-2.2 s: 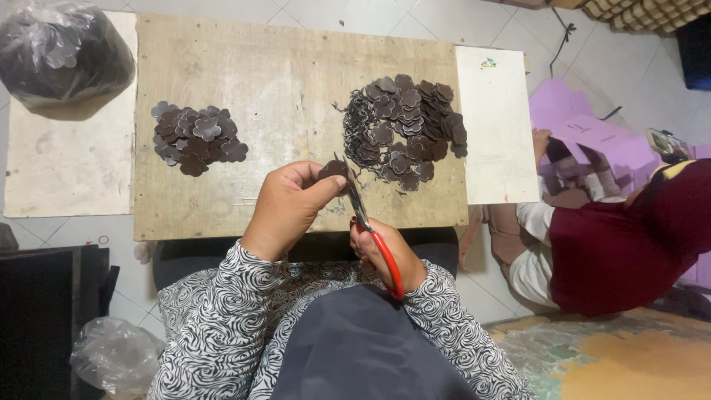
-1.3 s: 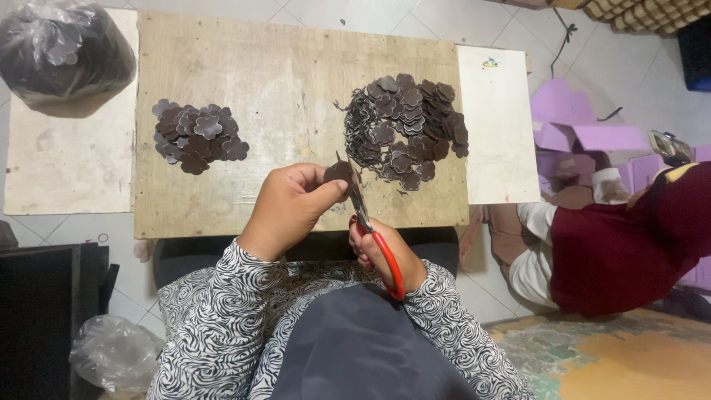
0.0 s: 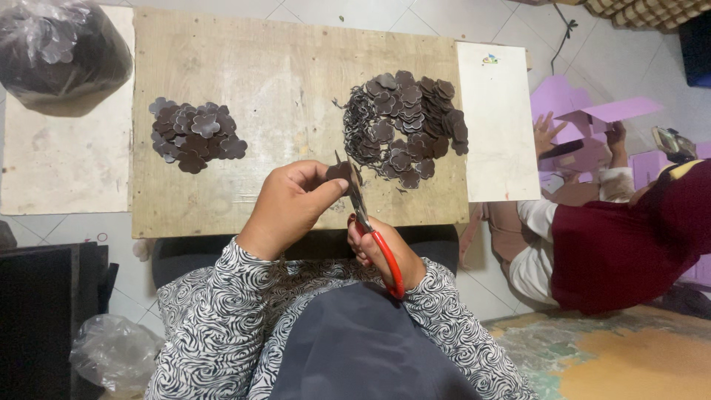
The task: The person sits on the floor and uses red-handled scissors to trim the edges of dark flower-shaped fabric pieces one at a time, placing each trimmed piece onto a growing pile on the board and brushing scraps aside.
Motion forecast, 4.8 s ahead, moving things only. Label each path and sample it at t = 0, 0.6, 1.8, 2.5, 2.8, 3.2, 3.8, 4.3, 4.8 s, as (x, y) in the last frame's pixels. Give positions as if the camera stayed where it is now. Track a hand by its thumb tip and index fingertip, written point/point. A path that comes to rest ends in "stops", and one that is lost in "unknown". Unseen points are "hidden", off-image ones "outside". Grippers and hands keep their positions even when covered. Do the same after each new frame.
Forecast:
dark flower-shaped fabric piece: (340, 176) (344, 178) (347, 184) (354, 190) (355, 191) (354, 190) (351, 188) (347, 185) (335, 181)
left hand: (342, 184)/(343, 186) (344, 184)/(346, 185) (350, 186)/(350, 186) (353, 190)/(356, 193) (354, 192)/(356, 195) (351, 190)/(354, 191) (346, 187)/(348, 187) (341, 181)/(343, 183) (336, 175)/(338, 178)
right hand: (364, 237)/(357, 246) (367, 240)/(355, 245) (375, 240)/(357, 247) (377, 245)/(348, 245) (378, 245)/(347, 241) (375, 239)/(353, 246) (368, 231)/(359, 244) (366, 230)/(364, 247) (360, 229)/(358, 247)

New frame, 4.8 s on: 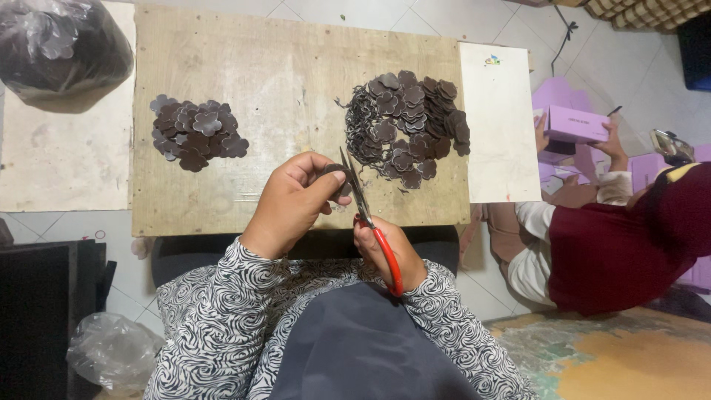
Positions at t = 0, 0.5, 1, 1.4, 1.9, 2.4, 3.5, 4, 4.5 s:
dark flower-shaped fabric piece: (338, 180) (341, 180) (341, 177) (337, 175) (344, 175) (344, 166) (346, 169) (344, 167) (346, 174)
left hand: (338, 174)/(340, 176) (346, 181)/(350, 184) (346, 180)/(349, 182) (340, 173)/(341, 174) (348, 181)/(345, 178) (348, 172)/(347, 169) (348, 178)/(346, 168) (345, 176)/(333, 153) (345, 184)/(332, 161)

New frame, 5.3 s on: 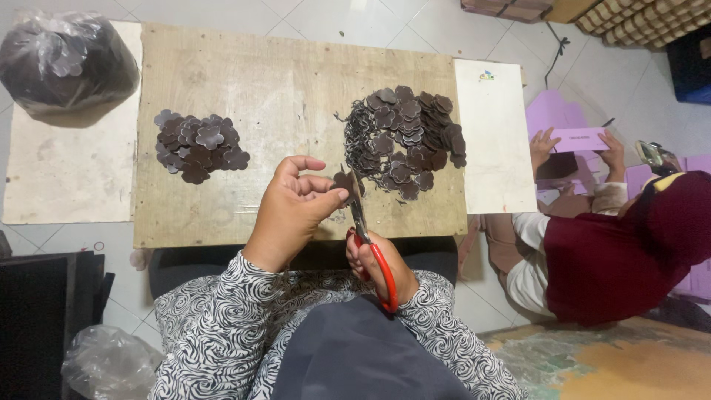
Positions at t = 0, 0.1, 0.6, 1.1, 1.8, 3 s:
dark flower-shaped fabric piece: (347, 186) (347, 186) (349, 189) (350, 189) (356, 197) (359, 202)
left hand: (340, 192)/(323, 167) (339, 194)/(323, 169) (343, 198)/(326, 171) (345, 198)/(333, 174) (354, 204)/(354, 203) (356, 203)/(358, 203)

